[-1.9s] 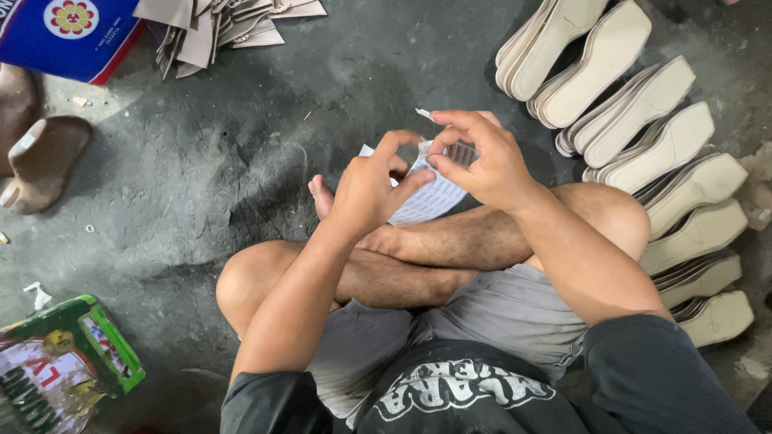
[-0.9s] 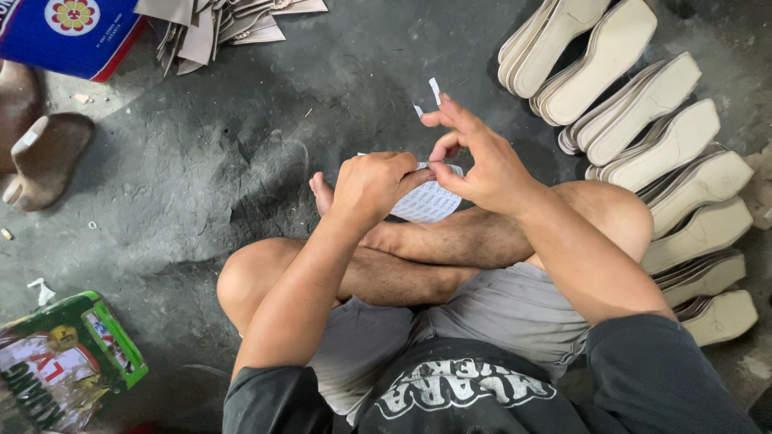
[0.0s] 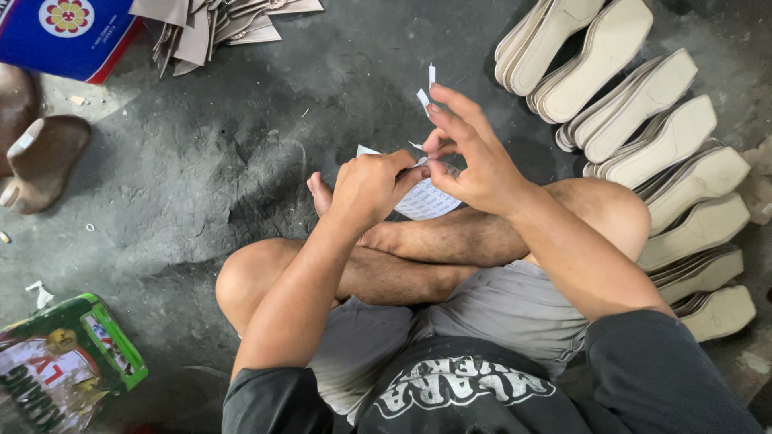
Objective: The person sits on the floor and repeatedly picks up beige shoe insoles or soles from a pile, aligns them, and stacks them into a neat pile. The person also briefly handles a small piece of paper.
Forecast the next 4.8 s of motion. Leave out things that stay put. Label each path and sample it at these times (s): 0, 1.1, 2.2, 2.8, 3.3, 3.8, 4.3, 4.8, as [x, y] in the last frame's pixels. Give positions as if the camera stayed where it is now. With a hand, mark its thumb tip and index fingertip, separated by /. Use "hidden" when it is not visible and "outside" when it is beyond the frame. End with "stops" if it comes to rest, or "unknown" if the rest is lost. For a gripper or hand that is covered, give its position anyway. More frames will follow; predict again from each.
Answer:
white sticker sheet: [420, 195] [379, 103] stops
stack of beige and mauve insoles: [702, 275] [702, 275] [695, 286] [441, 191] [403, 196] [416, 199] [422, 210] [422, 206]
small white sticker labels: [431, 80] hidden outside [474, 80] [442, 42] [462, 27] [418, 59] [473, 23]
left hand: [427, 173]/[408, 170] [397, 170]/[379, 120] [404, 173]/[385, 129] [378, 166]/[382, 105] [389, 159]/[364, 117] [408, 172]/[385, 114] [402, 167]/[389, 119] [403, 171]/[378, 113]
right hand: [432, 166]/[430, 113] [652, 167]/[714, 145] [691, 268]/outside [450, 210]/[483, 96] [421, 134]/[464, 66] [401, 142]/[431, 88] [408, 137]/[424, 65] [425, 123]/[459, 71]

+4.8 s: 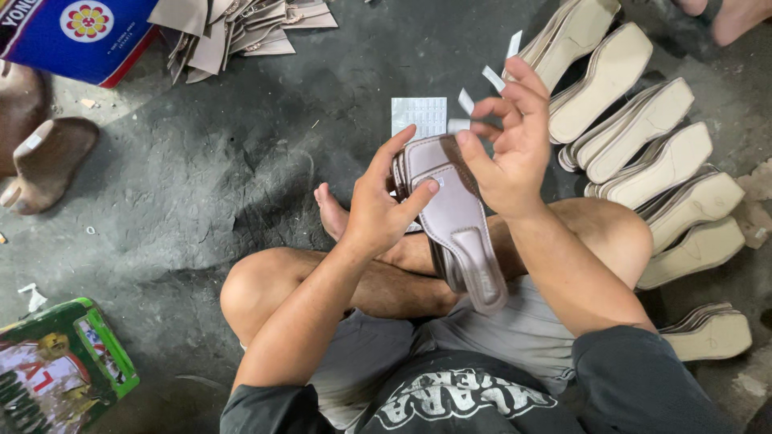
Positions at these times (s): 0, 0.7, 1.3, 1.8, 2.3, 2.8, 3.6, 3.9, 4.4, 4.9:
stack of beige and mauve insoles: [451, 221] [447, 206] [420, 182] [444, 224] [447, 225] [397, 223] [373, 202] [418, 220] [446, 220] [447, 224]
small white sticker labels: [511, 48] [468, 62] [457, 81] [471, 87] [462, 77] [471, 77] [456, 95] [466, 71] [462, 80] [476, 84]
left hand: [434, 186]/[411, 129] [418, 168]/[397, 121] [364, 138]/[361, 99] [429, 188]/[415, 129] [435, 192]/[424, 132] [425, 162]/[401, 110] [399, 140]/[357, 81] [429, 180]/[412, 120] [445, 189]/[436, 132] [454, 204]/[427, 118]
right hand: [457, 140]/[495, 92] [439, 150]/[470, 75] [417, 199]/[439, 109] [448, 166]/[485, 99] [432, 154]/[469, 104] [449, 170]/[483, 93] [441, 208]/[457, 118] [448, 150]/[492, 82] [433, 150]/[463, 97] [449, 149]/[484, 91]

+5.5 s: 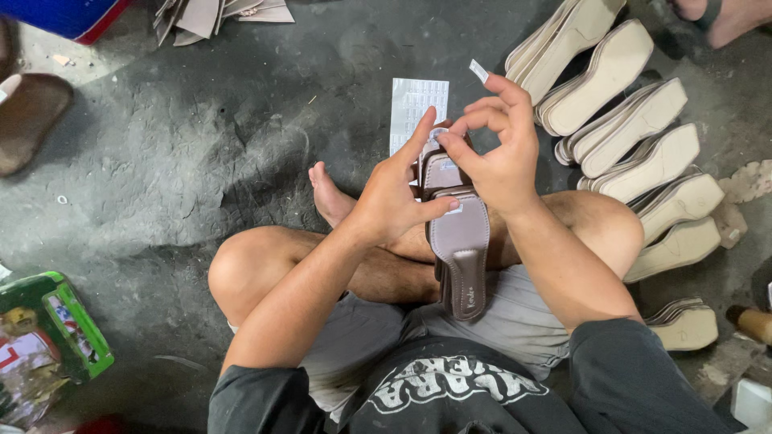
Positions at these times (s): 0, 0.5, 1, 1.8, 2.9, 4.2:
stack of beige and mauve insoles: [455, 223] [454, 227] [453, 228] [407, 142] [207, 79] [374, 139]
small white sticker labels: [479, 71] [481, 82] [494, 63] [456, 73] [479, 54] [706, 338]
left hand: [456, 207]/[430, 105] [451, 204]/[422, 103] [454, 208]/[429, 107] [384, 112]/[349, 61] [198, 64]/[166, 76] [381, 135]/[367, 99]
right hand: [443, 138]/[487, 82] [449, 144]/[494, 88] [445, 142]/[500, 77] [416, 194]/[449, 94] [422, 144]/[485, 72] [628, 315]/[705, 342]

